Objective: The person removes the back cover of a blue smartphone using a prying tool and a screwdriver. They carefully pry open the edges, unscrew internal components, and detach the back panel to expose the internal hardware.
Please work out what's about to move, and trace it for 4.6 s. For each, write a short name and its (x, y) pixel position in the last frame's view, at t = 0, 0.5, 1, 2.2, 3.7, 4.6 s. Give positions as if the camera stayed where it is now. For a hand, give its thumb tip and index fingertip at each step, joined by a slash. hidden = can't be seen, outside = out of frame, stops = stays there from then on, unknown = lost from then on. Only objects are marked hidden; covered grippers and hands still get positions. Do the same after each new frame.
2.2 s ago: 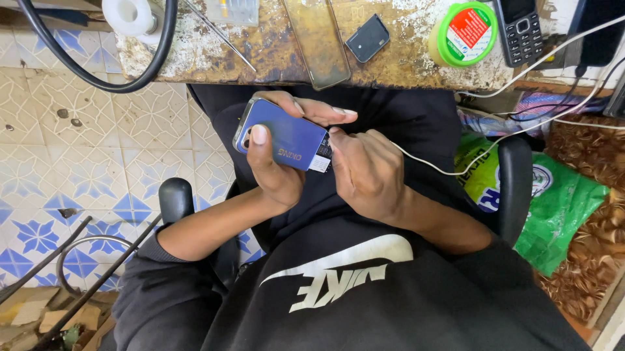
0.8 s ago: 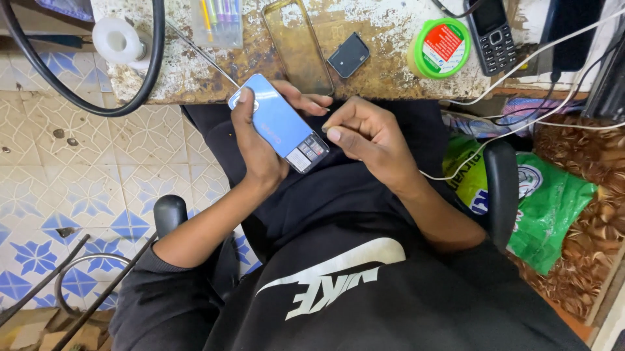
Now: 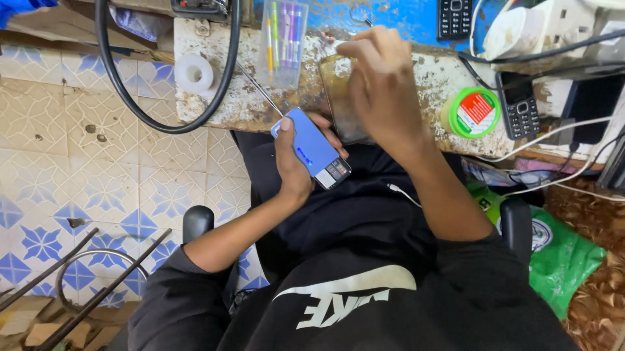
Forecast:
blue smartphone: (311, 148) (327, 174) (291, 145) (360, 93) (365, 97) (353, 101)
green-handled screwdriver: hidden hidden (241, 37) (408, 154) (436, 158) (425, 145)
left hand: (288, 120)/(328, 127) (306, 154)/(346, 153) (251, 125)/(304, 118) (325, 61)/(409, 42) (339, 66)/(418, 50) (341, 68)/(393, 66)

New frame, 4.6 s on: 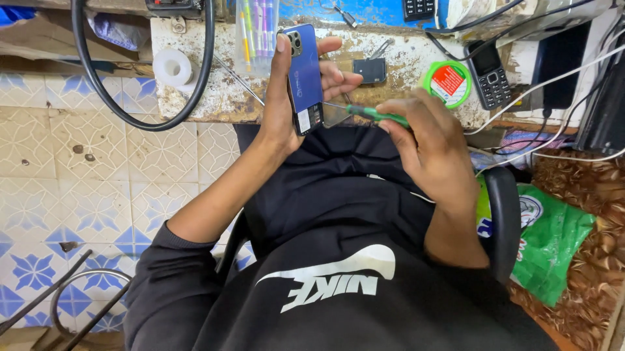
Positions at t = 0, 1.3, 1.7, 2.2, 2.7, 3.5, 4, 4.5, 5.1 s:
blue smartphone: (304, 79) (305, 80) (304, 80) (306, 78) (305, 78) (301, 75) (298, 76) (287, 75) (298, 113)
green-handled screwdriver: (376, 115) (382, 114) (380, 118) (382, 117) (384, 117) (386, 106) (379, 106) (390, 103) (380, 105)
left hand: (282, 45)/(340, 44) (279, 42)/(344, 50) (278, 44)/(341, 50) (280, 44)/(341, 47) (279, 44)/(340, 47) (273, 44)/(333, 38) (265, 45)/(333, 37) (254, 44)/(317, 39) (314, 78)/(334, 89)
right hand: (384, 118)/(380, 113) (384, 123)/(387, 97) (387, 121)/(384, 112) (386, 120)/(380, 114) (390, 123)/(384, 117) (396, 104)/(393, 102) (397, 103)/(391, 103) (406, 97)/(400, 101) (384, 99)/(378, 95)

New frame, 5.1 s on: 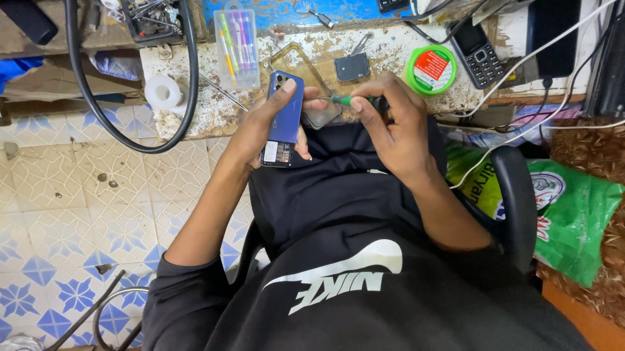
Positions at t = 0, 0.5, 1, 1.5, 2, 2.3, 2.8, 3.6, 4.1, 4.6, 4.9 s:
blue smartphone: (282, 119) (308, 107) (323, 98) (323, 97) (338, 104) (314, 101) (324, 146) (261, 127) (265, 113) (286, 87) (297, 91)
green-handled screwdriver: (355, 101) (375, 92) (397, 84) (404, 85) (427, 80) (427, 82) (364, 84) (316, 117) (357, 101) (348, 141) (345, 138)
left hand: (290, 84)/(317, 91) (316, 70)/(347, 83) (337, 61)/(358, 69) (337, 62)/(357, 69) (367, 97)/(362, 95) (344, 89)/(337, 97) (346, 139)/(348, 128) (262, 97)/(281, 86) (219, 91)/(286, 72) (249, 65)/(316, 39) (260, 68)/(326, 45)
right hand: (357, 96)/(353, 92) (384, 85)/(382, 84) (402, 80)/(400, 81) (415, 82)/(411, 82) (442, 78)/(436, 79) (440, 79)/(434, 81) (388, 89)/(383, 71) (329, 109)/(325, 104) (380, 119)/(374, 95) (370, 151)/(361, 140) (367, 147)/(360, 136)

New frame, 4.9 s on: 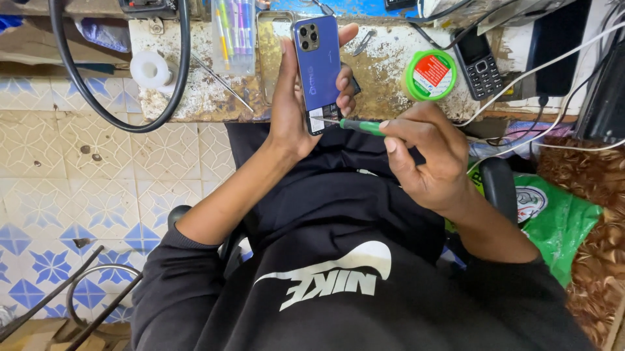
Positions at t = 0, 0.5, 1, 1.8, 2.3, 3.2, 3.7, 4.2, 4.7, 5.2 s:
blue smartphone: (320, 74) (315, 78) (308, 80) (314, 81) (313, 83) (310, 81) stops
green-handled screwdriver: (369, 128) (360, 137) (363, 129) (360, 132) (363, 135) (359, 126) (359, 123) (368, 110) (361, 133) (361, 133)
left hand: (286, 44)/(355, 28) (291, 55)/(343, 36) (283, 53)/(335, 44) (289, 50)/(343, 44) (291, 52)/(345, 46) (285, 48)/(343, 46) (284, 48)/(342, 45) (276, 50)/(331, 44) (278, 50)/(335, 44) (281, 50)/(336, 44)
right hand: (391, 140)/(385, 127) (370, 138)/(378, 134) (361, 141)/(376, 122) (368, 136)/(363, 130) (360, 142)/(365, 128) (373, 129)/(369, 127) (374, 125)/(371, 123) (380, 123)/(373, 128) (380, 143)/(368, 135) (378, 141)/(368, 132)

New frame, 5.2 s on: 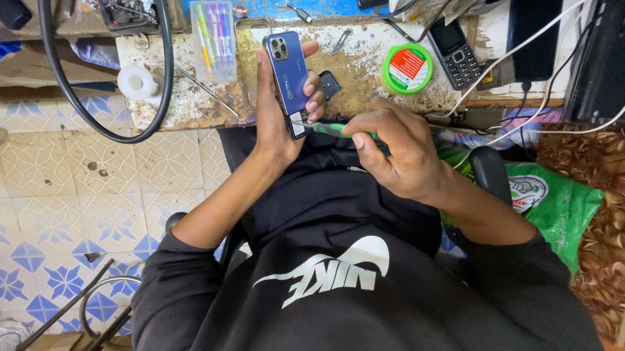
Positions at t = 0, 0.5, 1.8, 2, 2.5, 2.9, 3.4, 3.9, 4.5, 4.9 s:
green-handled screwdriver: (342, 131) (344, 131) (348, 124) (347, 124) (356, 107) (335, 113) (331, 110) stops
left hand: (261, 56)/(317, 46) (262, 55)/(317, 47) (267, 55)/(317, 48) (266, 54)/(316, 49) (260, 57)/(295, 55) (274, 66)/(280, 59) (280, 67)/(278, 61) (280, 67)/(281, 58) (276, 69)/(286, 61) (273, 69)/(292, 65)
right hand: (359, 137)/(349, 130) (359, 137)/(350, 130) (353, 134)/(352, 112) (354, 128)/(351, 123) (342, 107)/(349, 110) (316, 105)/(305, 102) (312, 104)/(302, 100) (316, 109)/(308, 106) stops

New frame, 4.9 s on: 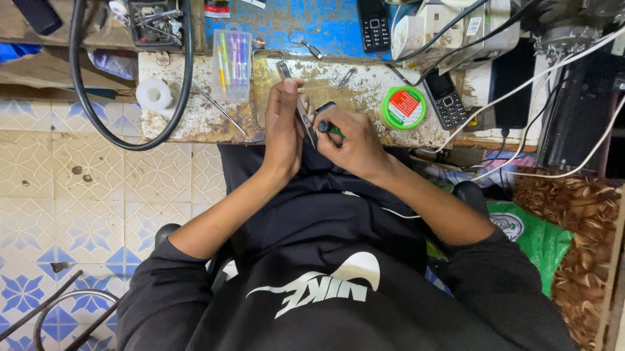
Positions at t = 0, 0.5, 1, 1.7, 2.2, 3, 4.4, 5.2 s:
blue smartphone: (297, 103) (290, 101) (275, 98) (271, 98) (271, 89) (268, 88) (279, 93) (283, 95)
green-handled screwdriver: (331, 130) (337, 121) (340, 108) (351, 101) (345, 149) (336, 148) (331, 154) (336, 155)
left hand: (286, 87)/(302, 86) (268, 81)/(299, 79) (251, 78)/(288, 75) (244, 79)/(291, 69) (234, 73)/(297, 45) (239, 77)/(292, 45) (252, 76)/(305, 59) (255, 75)/(310, 61)
right hand: (321, 124)/(313, 124) (322, 117)/(317, 110) (325, 111)/(336, 111) (337, 102)/(334, 108) (361, 153)/(373, 137) (333, 155)/(344, 145) (330, 170)/(328, 155) (336, 155)/(335, 148)

